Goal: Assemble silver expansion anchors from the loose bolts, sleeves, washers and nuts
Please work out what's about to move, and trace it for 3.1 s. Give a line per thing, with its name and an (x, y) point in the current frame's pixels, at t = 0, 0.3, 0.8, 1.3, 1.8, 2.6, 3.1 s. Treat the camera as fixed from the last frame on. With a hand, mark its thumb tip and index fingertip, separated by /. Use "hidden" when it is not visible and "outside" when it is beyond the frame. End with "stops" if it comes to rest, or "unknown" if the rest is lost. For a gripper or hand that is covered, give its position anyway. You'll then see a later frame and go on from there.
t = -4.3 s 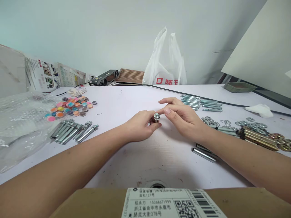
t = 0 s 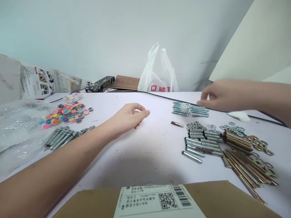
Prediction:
silver anchor bolt: hidden hidden hidden (172, 114) (150, 124) stops
tarnished metal sleeve: (177, 124) (177, 124) (177, 124) (177, 124) (169, 124) (154, 123) (153, 118)
left hand: (153, 111)/(147, 116) (153, 128)/(150, 135) (150, 134)/(148, 138) (153, 127)/(154, 127) (153, 123)/(153, 124) (149, 129)/(146, 133) (150, 129)/(146, 134)
right hand: (199, 105)/(205, 105) (187, 124)/(192, 125) (179, 115)/(181, 117) (171, 115)/(176, 120) (164, 124)/(163, 124) (157, 124)/(155, 125) (156, 118)/(153, 117)

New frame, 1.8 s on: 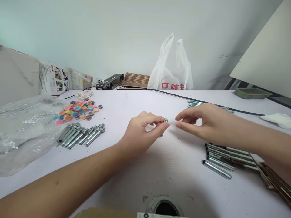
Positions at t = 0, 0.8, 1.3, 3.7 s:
tarnished metal sleeve: (186, 126) (168, 124) (168, 119) (159, 127)
left hand: (169, 125)/(167, 125) (162, 131)/(158, 135) (163, 130)/(158, 136) (165, 132)/(160, 133)
right hand: (180, 127)/(179, 126) (173, 126)/(170, 126) (172, 119)/(168, 118) (170, 117)/(185, 126)

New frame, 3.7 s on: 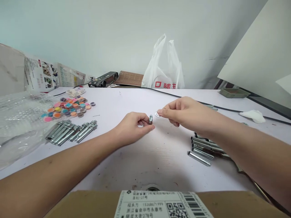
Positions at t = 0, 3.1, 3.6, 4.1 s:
silver flat washer: (157, 114) (151, 120) (148, 115) (148, 116)
right hand: (159, 112)/(173, 121) (224, 119)/(228, 117) unknown

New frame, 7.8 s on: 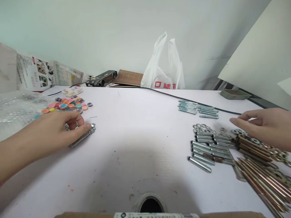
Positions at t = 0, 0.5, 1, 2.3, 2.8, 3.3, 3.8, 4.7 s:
silver anchor bolt: hidden hidden (208, 116) (151, 122) (150, 123) stops
silver metal sleeve: hidden hidden hidden hidden (202, 114) (157, 104) (151, 112) (147, 126)
right hand: (233, 128)/(239, 125) (255, 147)/(253, 141) (206, 118)/(207, 116) (204, 129)/(207, 130) (204, 114)/(211, 116) (160, 102)/(157, 107) (153, 115)/(147, 111) (190, 127)/(195, 126)

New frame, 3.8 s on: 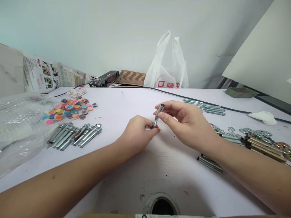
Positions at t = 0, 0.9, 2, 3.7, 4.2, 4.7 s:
silver metal sleeve: (159, 111) (153, 126) (154, 124) hidden hidden hidden
silver flat washer: hidden hidden (204, 117) (157, 124) (158, 126) (159, 125)
small silver spring washer: (231, 130) (231, 130) (231, 130) (231, 130) (227, 129) (207, 127)
left hand: (159, 129)/(155, 136) (159, 131)/(155, 131) (159, 125)/(149, 133) (164, 128)/(162, 129) (164, 129)/(162, 134) (164, 130)/(162, 135)
right hand: (161, 114)/(155, 111) (197, 126)/(202, 125) (203, 117)/(212, 119) unknown

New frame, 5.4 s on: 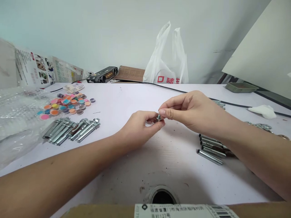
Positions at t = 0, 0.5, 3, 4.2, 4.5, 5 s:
silver hex nut: hidden hidden (184, 114) (159, 116) stops
left hand: (165, 122)/(161, 128) (166, 124)/(164, 128) (163, 126)/(162, 131) (163, 127)/(156, 132) (164, 127)/(158, 132) (163, 126)/(161, 131)
right hand: (163, 112)/(161, 116) (160, 117)/(159, 120) (189, 122)/(187, 113) (161, 124)/(154, 112) (163, 120)/(156, 115) (164, 118)/(154, 117)

